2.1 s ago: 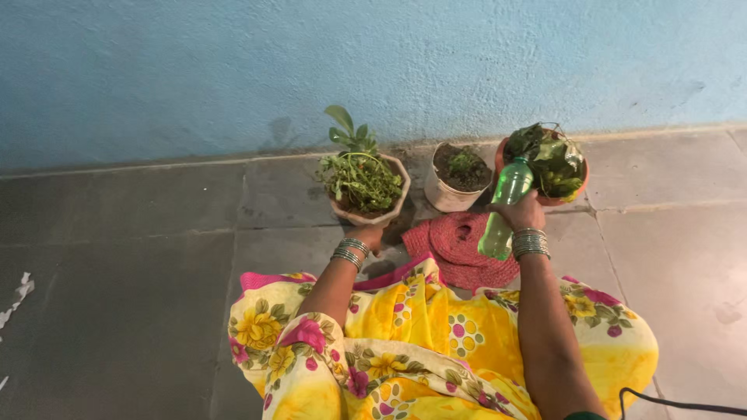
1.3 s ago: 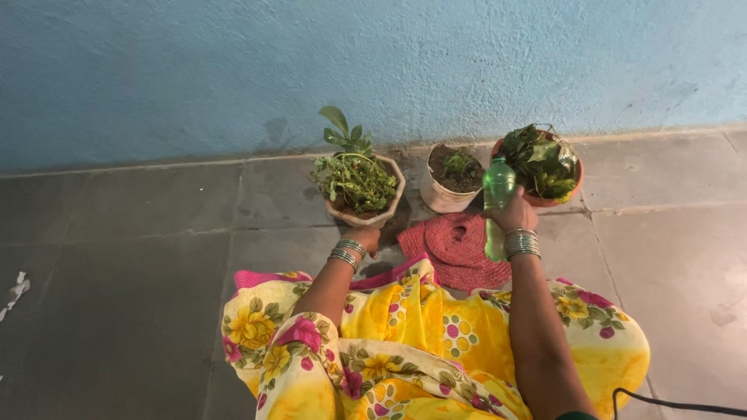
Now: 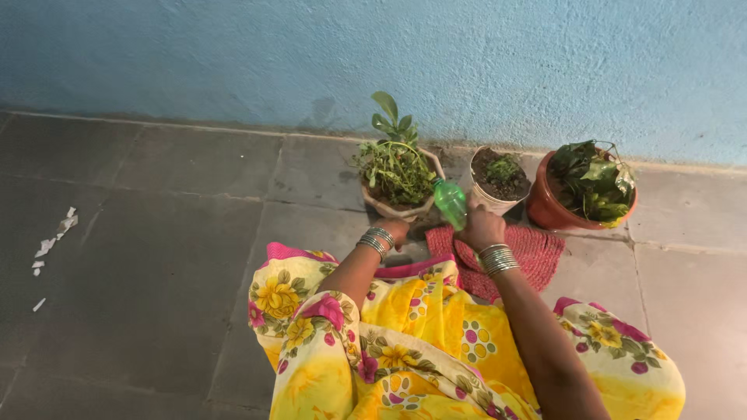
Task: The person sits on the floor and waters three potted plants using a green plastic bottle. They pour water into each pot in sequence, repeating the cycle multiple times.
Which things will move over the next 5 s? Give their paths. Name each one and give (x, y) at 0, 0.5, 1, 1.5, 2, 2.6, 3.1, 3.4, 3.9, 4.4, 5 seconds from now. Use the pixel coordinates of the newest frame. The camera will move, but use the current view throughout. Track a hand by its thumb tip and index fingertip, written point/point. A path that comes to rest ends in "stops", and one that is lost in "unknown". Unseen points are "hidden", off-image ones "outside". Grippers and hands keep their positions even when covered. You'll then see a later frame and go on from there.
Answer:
green plastic bottle: (460, 219) (479, 212) (545, 227) (554, 222) (544, 220) (516, 213) (476, 216) (454, 224) (450, 230) (513, 215) (548, 229)
left hand: (397, 250)/(394, 238) (398, 250)/(396, 236) (401, 251)/(399, 237) (400, 252)/(399, 238) (400, 251)/(398, 237) (401, 249)/(402, 232) (399, 247)/(409, 221) (399, 250)/(400, 235) (398, 248)/(417, 218) (400, 252)/(409, 228) (400, 254)/(399, 241)
right hand: (455, 234)/(470, 194) (464, 228)/(497, 196) (527, 223)/(582, 216) (544, 212)/(581, 217) (523, 222)/(577, 206) (496, 223)/(534, 202) (467, 233)/(489, 192) (452, 242)/(461, 201) (451, 248)/(462, 209) (493, 223)/(542, 203) (536, 219)/(576, 222)

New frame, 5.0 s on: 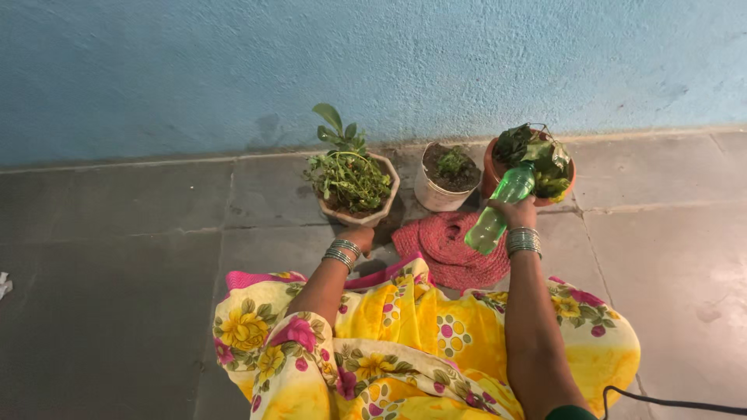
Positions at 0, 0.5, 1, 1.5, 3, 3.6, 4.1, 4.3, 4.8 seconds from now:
green plastic bottle: (501, 209) (469, 215) (453, 209) (413, 224) (498, 205) (472, 208) (436, 214) (419, 222) (427, 224)
right hand: (488, 201)/(524, 198) (454, 222)/(488, 195) (442, 222)/(468, 191) (418, 238)/(421, 199) (481, 212)/(524, 190) (457, 218)/(488, 194) (432, 233)/(445, 192) (421, 237)/(425, 197) (419, 240)/(428, 194)

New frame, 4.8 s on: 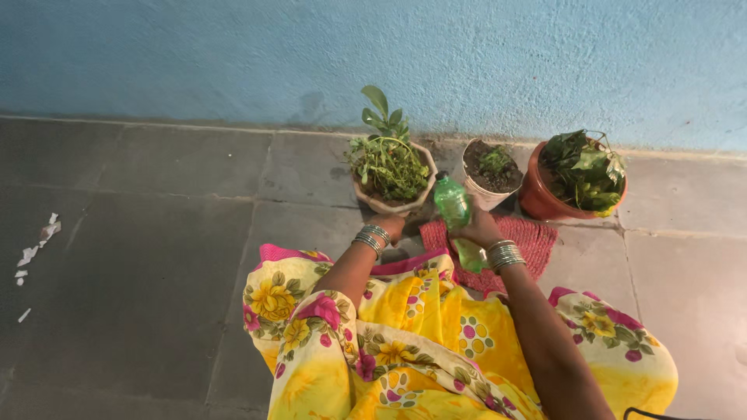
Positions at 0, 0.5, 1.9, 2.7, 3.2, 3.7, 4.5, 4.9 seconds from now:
green plastic bottle: (460, 222) (476, 206) (491, 225) (449, 224) (439, 220) (452, 225) (533, 207) (540, 224)
left hand: (393, 245)/(395, 227) (393, 245)/(397, 227) (393, 249)/(390, 237) (394, 246)/(392, 236) (445, 234)/(438, 200) (470, 235)/(456, 202) (556, 217)/(539, 187) (564, 232)/(548, 202)
right hand: (450, 237)/(466, 191) (471, 201)/(473, 184) (485, 203)/(496, 204) (434, 225)/(459, 200) (433, 210)/(453, 201) (487, 276)/(495, 251) (555, 217)/(584, 204) (615, 201)/(652, 204)

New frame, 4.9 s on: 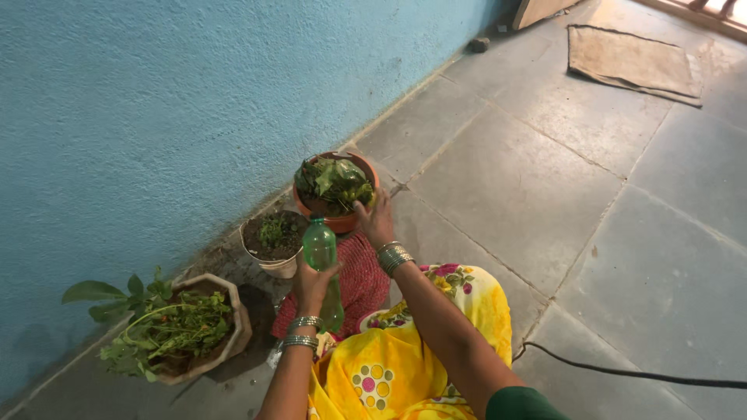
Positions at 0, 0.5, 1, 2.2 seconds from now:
left hand: (341, 263)/(314, 249) (345, 270)/(317, 256) (349, 262)/(326, 250) (341, 278)/(306, 261)
right hand: (355, 204)/(377, 185) (353, 197)/(371, 185) (367, 200)/(379, 191) (365, 211)/(380, 202)

